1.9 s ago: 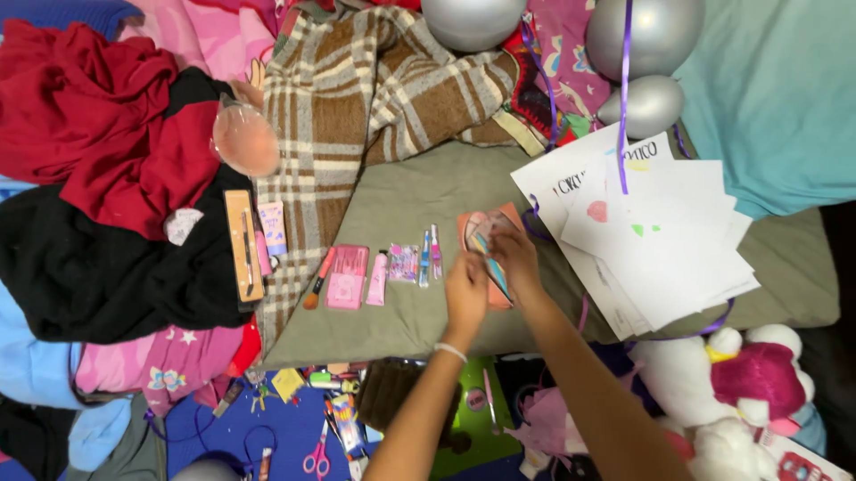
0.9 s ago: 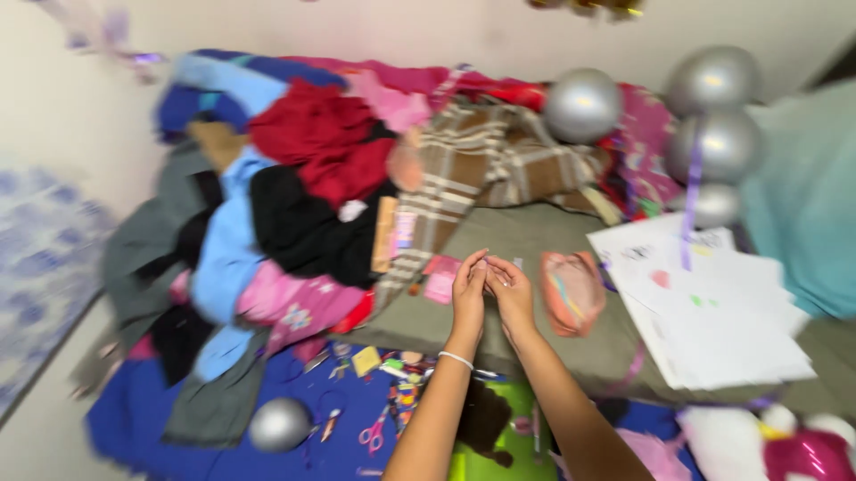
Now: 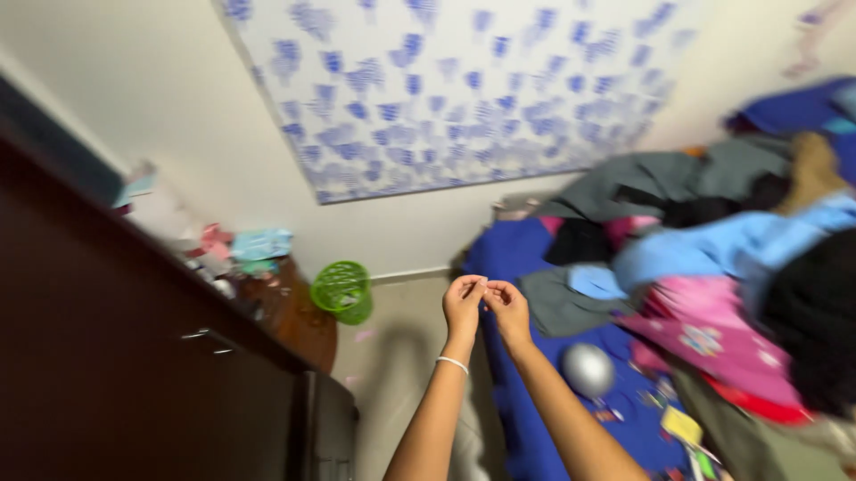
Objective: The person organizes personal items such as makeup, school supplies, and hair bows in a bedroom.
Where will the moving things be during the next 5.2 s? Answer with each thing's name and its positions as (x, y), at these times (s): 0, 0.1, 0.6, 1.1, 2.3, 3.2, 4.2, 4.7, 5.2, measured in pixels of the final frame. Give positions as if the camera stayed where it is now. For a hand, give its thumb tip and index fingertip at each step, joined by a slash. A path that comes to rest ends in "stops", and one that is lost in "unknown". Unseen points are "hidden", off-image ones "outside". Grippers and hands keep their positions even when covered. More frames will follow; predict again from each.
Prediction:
tiny pale scrap: (484, 285) (444, 271) (346, 236) hidden hidden hidden hidden hidden hidden
left hand: (482, 281)/(480, 279) (440, 266)/(441, 265) (340, 230)/(342, 231) (295, 239)/(304, 237) (286, 295)/(284, 302) outside outside outside outside
right hand: (486, 288)/(485, 283) (449, 275)/(448, 271) (349, 244)/(347, 248) (325, 214)/(327, 220) (289, 300)/(276, 307) outside outside outside outside

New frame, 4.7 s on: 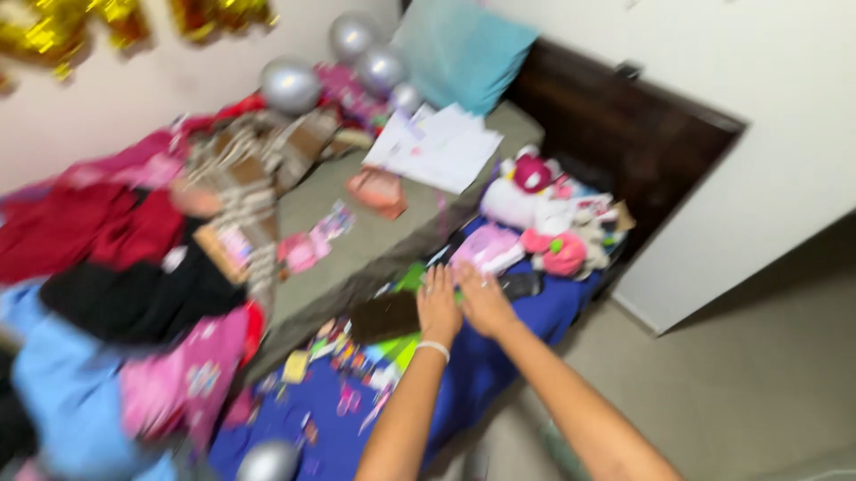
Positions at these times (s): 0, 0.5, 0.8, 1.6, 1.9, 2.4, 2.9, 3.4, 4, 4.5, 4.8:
left hand: (458, 304)/(445, 267) (622, 292)/(628, 261) (679, 391)/(702, 360) outside outside outside outside outside/(509, 476) outside outside outside
right hand: (465, 298)/(459, 262) (623, 292)/(638, 259) (694, 395)/(725, 364) outside outside outside outside outside outside outside outside

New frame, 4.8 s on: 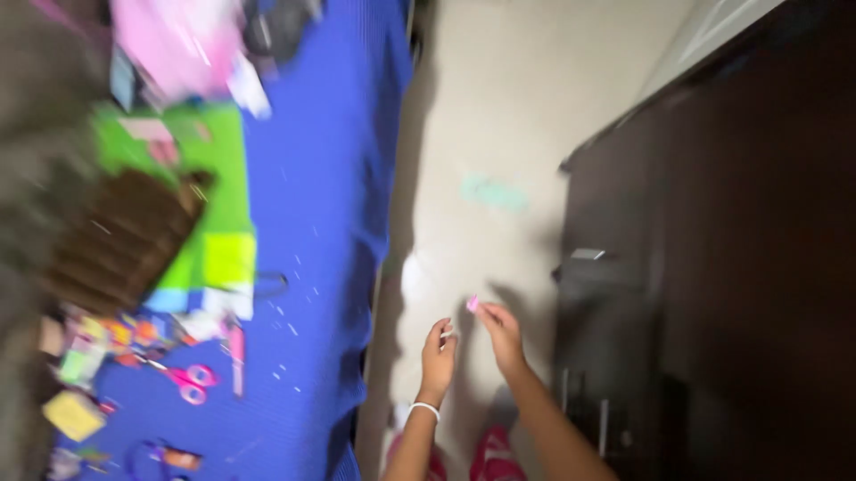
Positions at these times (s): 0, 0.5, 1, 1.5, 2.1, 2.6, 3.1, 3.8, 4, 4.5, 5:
small pink scrap: (473, 305) (677, 320) outside outside outside outside outside hidden hidden hidden hidden
left hand: (452, 336)/(448, 319) (730, 341)/(711, 308) outside unknown
right hand: (478, 309)/(475, 305) (750, 337)/(715, 334) outside unknown

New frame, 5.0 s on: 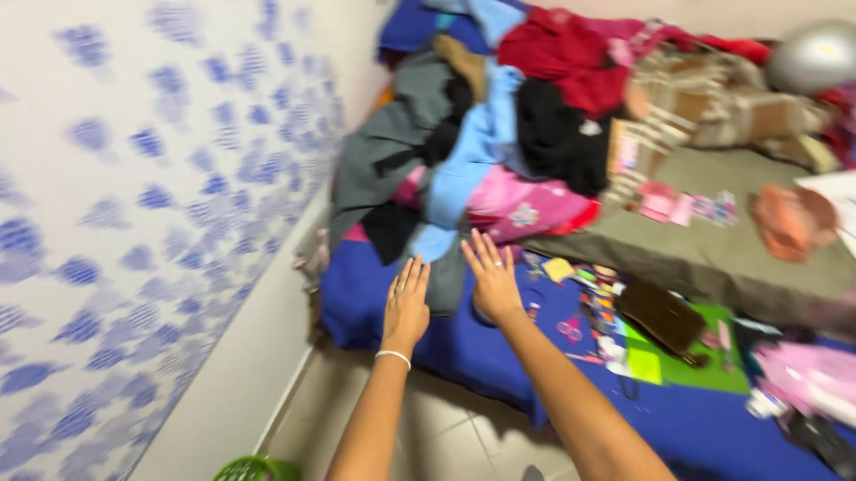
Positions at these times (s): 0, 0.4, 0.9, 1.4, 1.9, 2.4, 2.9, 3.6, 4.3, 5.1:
orange zippered pouch: (794, 220) (794, 220) (794, 220) (794, 220) (794, 220) (794, 220) (794, 220) (819, 197) (848, 184) (848, 184)
pink and silver cosmetic stick: hidden (728, 209) (728, 209) (728, 209) (728, 209) (728, 209) (732, 196) (773, 223) hidden hidden
blue cosmetic pen: hidden (719, 209) (719, 209) (719, 209) (719, 209) (719, 209) (719, 209) (719, 209) (720, 205) (814, 172)
left hand: (417, 303)/(424, 263) (588, 307)/(601, 267) (682, 297)/(715, 263) (708, 271)/(734, 244) (730, 266)/(733, 242) (729, 247)/(723, 232) (739, 207)/(732, 207) (811, 208)/(802, 204) (733, 231)/(727, 218) (824, 183)/(821, 178)
right hand: (482, 279)/(466, 241) (643, 299)/(649, 254) (772, 324)/(792, 283) (791, 297)/(811, 258) (782, 263)/(788, 231) (729, 221)/(744, 205) (729, 213)/(730, 212) (772, 223)/(777, 229) (748, 227)/(748, 213) (793, 198)/(787, 196)

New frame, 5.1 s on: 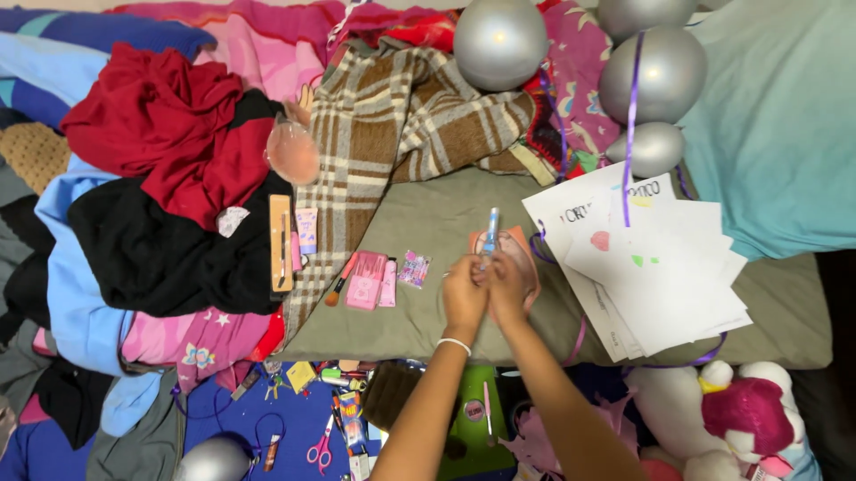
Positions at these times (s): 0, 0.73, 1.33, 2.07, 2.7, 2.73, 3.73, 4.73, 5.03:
orange zippered pouch: (510, 265) (502, 271) (506, 276) (506, 276) (506, 276) (506, 276) (509, 308) (525, 346) (527, 342)
blue cosmetic pen: (491, 234) (488, 265) (492, 273) (492, 273) hidden hidden hidden hidden hidden
small purple patterned packet: (413, 269) (413, 269) (413, 269) (422, 286) (500, 280) (505, 280) (512, 285) (538, 336) (541, 327)
left hand: (482, 270)/(477, 264) (479, 318)/(484, 294) (439, 314)/(436, 302) (426, 317)/(412, 302) (485, 285)/(486, 284) (492, 286)/(492, 284) (544, 369)/(544, 332) (521, 365)/(520, 356) (523, 361)/(525, 344)
right hand: (486, 263)/(486, 256) (493, 268)/(496, 273) (439, 294)/(435, 282) (417, 304)/(429, 265) (487, 304)/(523, 273) (493, 304)/(530, 274) (508, 301)/(520, 278) (547, 366)/(544, 328) (536, 335)/(550, 321)

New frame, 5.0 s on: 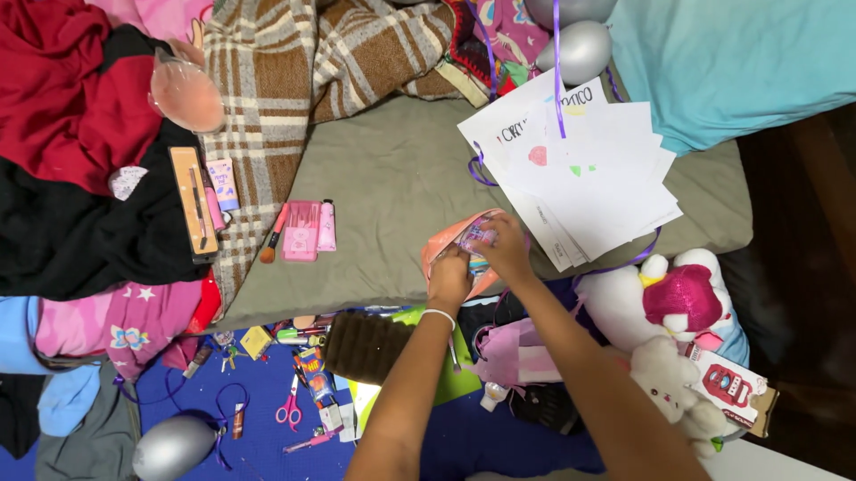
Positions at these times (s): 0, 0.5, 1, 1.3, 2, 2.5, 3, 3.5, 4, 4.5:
left hand: (467, 273)/(467, 257) (466, 273)/(474, 261) (481, 252)/(473, 245) (469, 241)/(462, 240) (466, 238)/(458, 227) (474, 232)/(460, 218) (477, 256)/(461, 232) (471, 267)/(469, 245) (471, 246)/(468, 214) (455, 245)/(459, 214)
right hand: (474, 244)/(484, 228) (503, 232)/(514, 217) (496, 243)/(499, 231) (511, 255)/(508, 251) (501, 247)/(505, 227) (493, 252)/(508, 239) (500, 250)/(506, 242) (498, 242)/(503, 240) (488, 243)/(501, 240) (484, 240)/(499, 239)

